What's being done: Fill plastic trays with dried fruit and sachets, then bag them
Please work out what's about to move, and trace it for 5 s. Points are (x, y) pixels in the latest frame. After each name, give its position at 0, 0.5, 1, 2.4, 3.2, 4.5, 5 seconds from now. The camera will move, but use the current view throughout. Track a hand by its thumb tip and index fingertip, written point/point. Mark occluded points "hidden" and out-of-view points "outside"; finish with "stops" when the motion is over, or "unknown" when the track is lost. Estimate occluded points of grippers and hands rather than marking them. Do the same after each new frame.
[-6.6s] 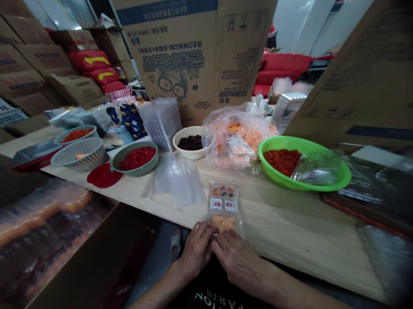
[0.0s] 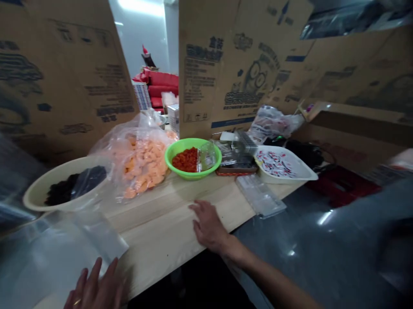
stack of clear plastic trays: (260, 195) (242, 195) (175, 224) (179, 219) (207, 203) (212, 207) hidden
right hand: (197, 224)/(190, 207) (235, 211)/(236, 192) (180, 224)/(175, 204) (188, 221)/(183, 197) (206, 208)/(199, 190) (215, 210)/(207, 194) unknown

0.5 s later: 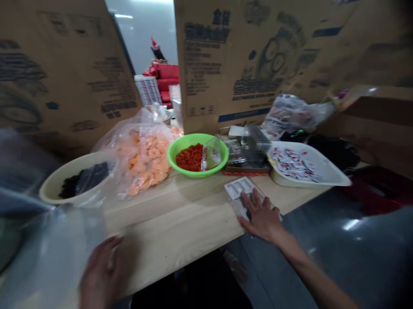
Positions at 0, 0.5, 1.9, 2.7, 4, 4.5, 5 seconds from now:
stack of clear plastic trays: (248, 200) (165, 233) (168, 229) (204, 209) (209, 214) hidden hidden
clear plastic tray: hidden hidden hidden hidden hidden (204, 214) (65, 250)
left hand: (129, 252)/(132, 244) (160, 230)/(166, 226) (155, 222)/(164, 221) (180, 209)/(185, 214) (201, 209)/(204, 210) (189, 203)/(189, 211) (61, 247)/(56, 255)
right hand: (240, 216)/(242, 194) (176, 229)/(174, 205) (183, 227)/(181, 199) (203, 214)/(199, 191) (214, 216)/(208, 196) unknown

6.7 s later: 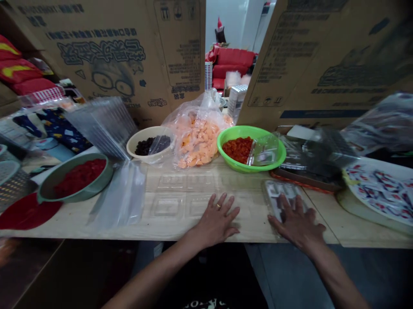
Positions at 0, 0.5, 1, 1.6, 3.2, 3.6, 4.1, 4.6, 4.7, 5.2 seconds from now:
stack of clear plastic trays: (288, 206) (272, 217) (275, 217) (339, 224) stops
clear plastic tray: (235, 196) (227, 193) (227, 193) (227, 196) hidden (230, 207) stops
handful of dark dried fruit: hidden hidden hidden hidden (148, 147) (132, 137) (162, 178) (168, 182) (168, 181) (165, 186)
left hand: (234, 230)/(235, 209) (273, 208)/(269, 210) unknown
right hand: (271, 211)/(283, 196) (276, 226)/(273, 198) (284, 225)/(272, 198) (286, 216)/(287, 200) (212, 192)/(203, 181) (179, 179)/(176, 178) (167, 177)/(163, 177) (178, 177)/(174, 180) (179, 174)/(175, 177) (177, 190)/(171, 189)

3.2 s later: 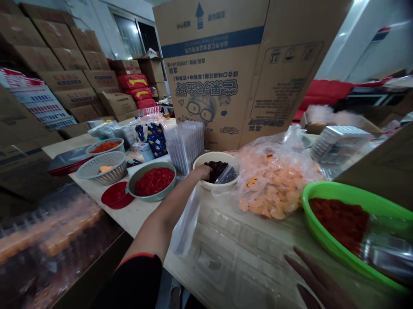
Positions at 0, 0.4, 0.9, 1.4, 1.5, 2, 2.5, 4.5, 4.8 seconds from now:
handful of dark dried fruit: (210, 171) (204, 161) (223, 220) (226, 224) (226, 223) (220, 226) (253, 238) (313, 267) (367, 297)
left hand: (214, 175)/(212, 173) (211, 167)/(211, 163) (225, 221)/(223, 217) (222, 226)/(224, 223) (221, 224)/(224, 223) (219, 229)/(222, 229) (241, 230)/(240, 228) unknown
right hand: (296, 284)/(283, 257) (254, 241)/(244, 232) (229, 220)/(224, 218) (240, 225)/(232, 224) (243, 222)/(236, 223) (235, 241)/(227, 234) (283, 245)/(273, 241) (329, 291)/(313, 275) outside/(387, 307)

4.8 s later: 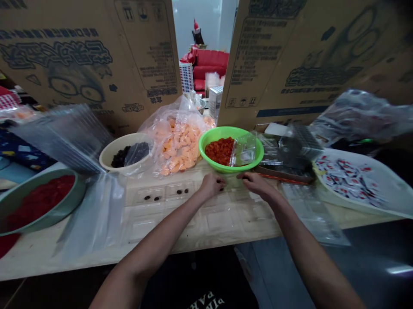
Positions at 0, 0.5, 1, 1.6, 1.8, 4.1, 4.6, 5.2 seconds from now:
handful of dark dried fruit: (229, 181) (227, 183) (240, 181) (255, 177) (247, 185) stops
handful of red-orange dried fruit: hidden hidden hidden hidden hidden hidden (140, 192) (150, 191)
left hand: (223, 185)/(225, 185) (222, 179)/(224, 180) (238, 183)/(242, 183) (253, 182)/(256, 185) (241, 184)/(247, 184) (149, 211)/(150, 200) (137, 191)/(139, 190) (131, 196)/(130, 196)
right hand: (243, 179)/(237, 180) (241, 182)/(237, 184) (247, 182)/(242, 183) (266, 177)/(258, 176) (266, 182)/(255, 178) unknown

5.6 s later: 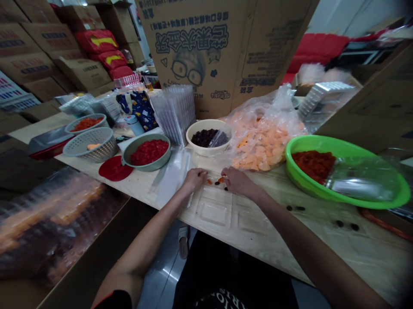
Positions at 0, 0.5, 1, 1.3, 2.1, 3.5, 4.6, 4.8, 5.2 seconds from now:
handful of red-orange dried fruit: (217, 180) (214, 177) (215, 178) (224, 180) (237, 179) (254, 181) (252, 180) (249, 180) (250, 186)
left hand: (205, 173)/(208, 176) (207, 181)/(210, 182) (199, 178)/(202, 178) (216, 182)/(216, 182) (223, 184)/(224, 185) (239, 183)/(243, 185) (246, 186)/(249, 186) (243, 183)/(247, 183) (241, 199)/(240, 203)
right hand: (227, 180)/(223, 177) (220, 176)/(219, 175) (224, 173)/(219, 170) (229, 181)/(226, 180) (252, 174)/(244, 175) (260, 179)/(256, 177) (257, 179)/(254, 177) (256, 179)/(254, 176) (279, 182)/(271, 180)

